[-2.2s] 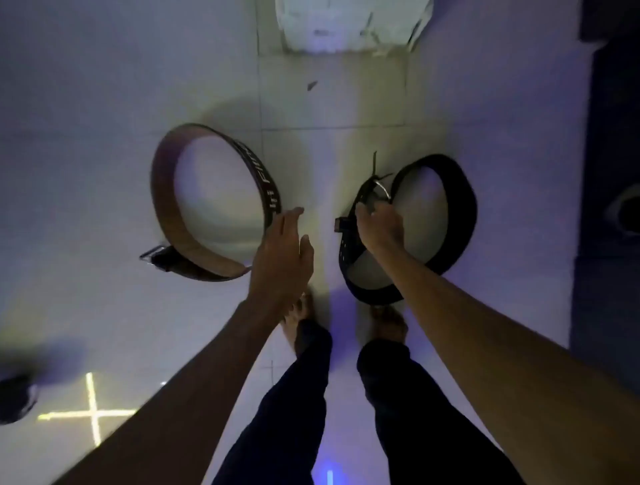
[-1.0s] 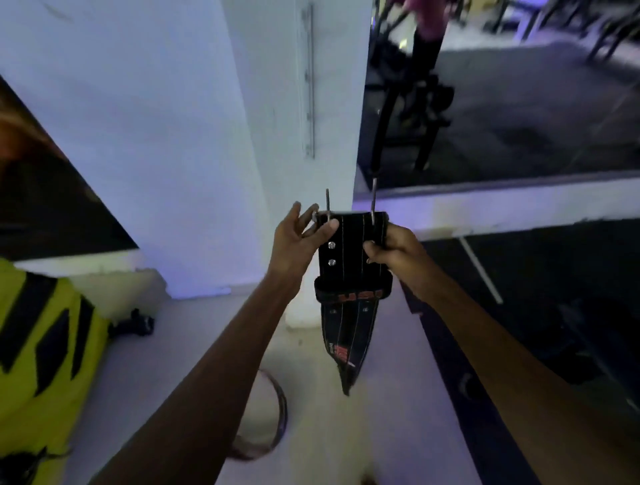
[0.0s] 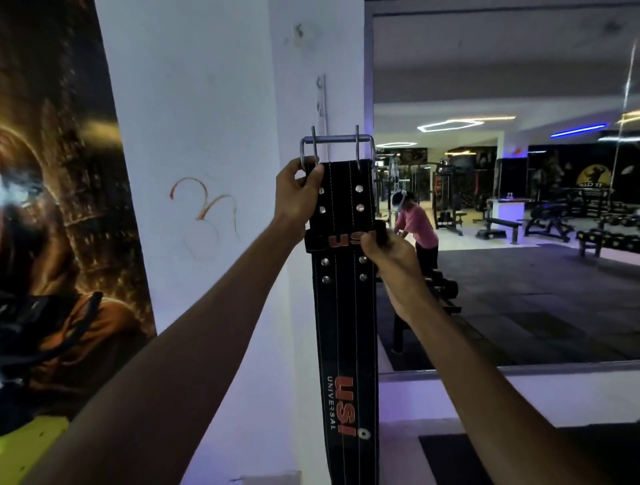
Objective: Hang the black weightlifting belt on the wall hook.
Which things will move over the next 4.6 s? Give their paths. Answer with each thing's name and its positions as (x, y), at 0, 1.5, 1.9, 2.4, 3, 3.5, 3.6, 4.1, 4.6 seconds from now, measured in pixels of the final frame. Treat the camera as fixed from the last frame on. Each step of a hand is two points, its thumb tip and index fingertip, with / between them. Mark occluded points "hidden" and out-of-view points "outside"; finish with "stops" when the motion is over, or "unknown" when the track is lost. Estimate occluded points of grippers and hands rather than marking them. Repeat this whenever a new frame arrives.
black USI weightlifting belt: (346, 345) (330, 329) (335, 322) (345, 342) (340, 347) (339, 353) (342, 351) (347, 344) (357, 327)
left hand: (318, 169)/(320, 168) (309, 159)/(312, 162) (324, 292)/(327, 284) (330, 320)/(333, 319) (313, 202)/(299, 185) (324, 218)/(321, 196) (321, 214)/(319, 199) (316, 214)/(312, 209) (341, 205)/(329, 176)
right hand: (360, 242)/(359, 234) (342, 161)/(344, 163) (348, 152)/(353, 146) (351, 181)/(356, 174) (350, 197)/(370, 182) (348, 213)/(350, 208) (347, 216)/(349, 211) (347, 209)/(349, 193) (369, 196)/(369, 191)

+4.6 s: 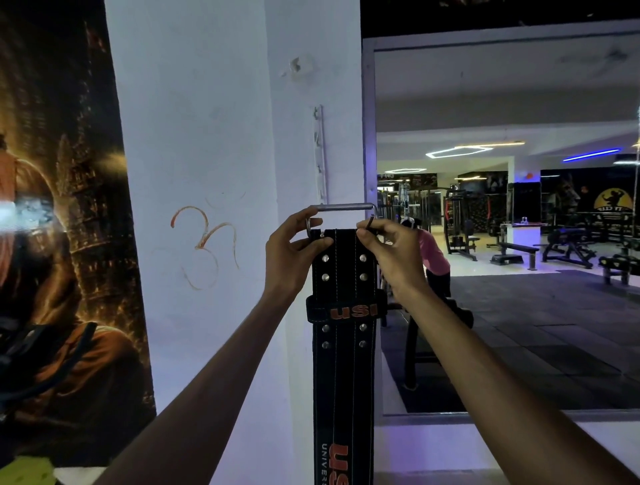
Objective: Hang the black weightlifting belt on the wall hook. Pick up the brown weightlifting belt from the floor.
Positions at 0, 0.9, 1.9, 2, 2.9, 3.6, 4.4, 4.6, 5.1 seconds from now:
black USI weightlifting belt: (344, 385) (294, 254) (307, 242) (308, 243) (296, 231) (289, 300) stops
left hand: (329, 241)/(316, 209) (311, 219)/(300, 200) (310, 210)/(304, 200) (310, 208)/(302, 200) (301, 241)/(312, 245) (302, 294)/(299, 289) outside outside outside
right hand: (360, 230)/(360, 224) (331, 207)/(330, 207) (329, 201)/(330, 196) (330, 201)/(336, 194) (337, 233)/(336, 229) (332, 291)/(335, 281) outside outside outside

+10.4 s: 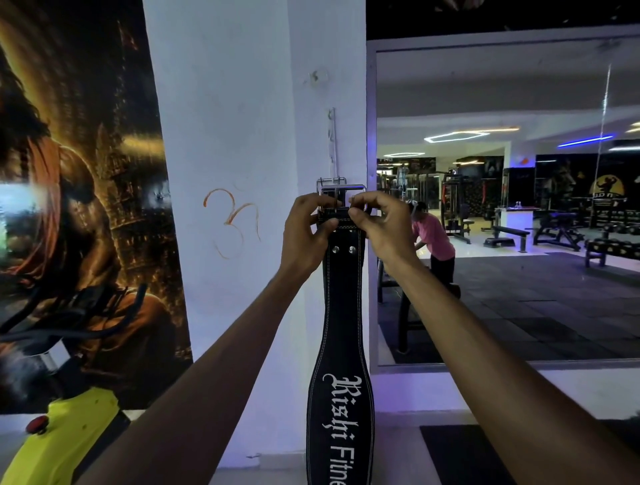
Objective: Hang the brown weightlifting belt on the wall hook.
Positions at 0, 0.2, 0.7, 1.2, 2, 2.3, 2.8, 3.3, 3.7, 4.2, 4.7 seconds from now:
brown Rishi Fitness weightlifting belt: (341, 375) (342, 374) (345, 372) (346, 367) (358, 321) (343, 294) (334, 260) (338, 233) (338, 224) stops
left hand: (330, 224)/(337, 205) (327, 225)/(331, 209) (331, 222)/(332, 208) (333, 214)/(334, 195) (340, 202)/(343, 194) (332, 196)/(331, 190) (328, 181)/(329, 175) (333, 156)/(331, 150) (331, 144)/(323, 136) (329, 146)/(321, 140) (328, 141)/(325, 144)
right hand: (351, 213)/(350, 202) (349, 212)/(349, 204) (353, 212)/(350, 200) (350, 208)/(355, 192) (355, 196)/(358, 189) (345, 194)/(345, 188) (338, 177)/(339, 175) (340, 150)/(341, 150) (337, 140)/(338, 140) (335, 141)/(337, 143) (334, 140)/(341, 139)

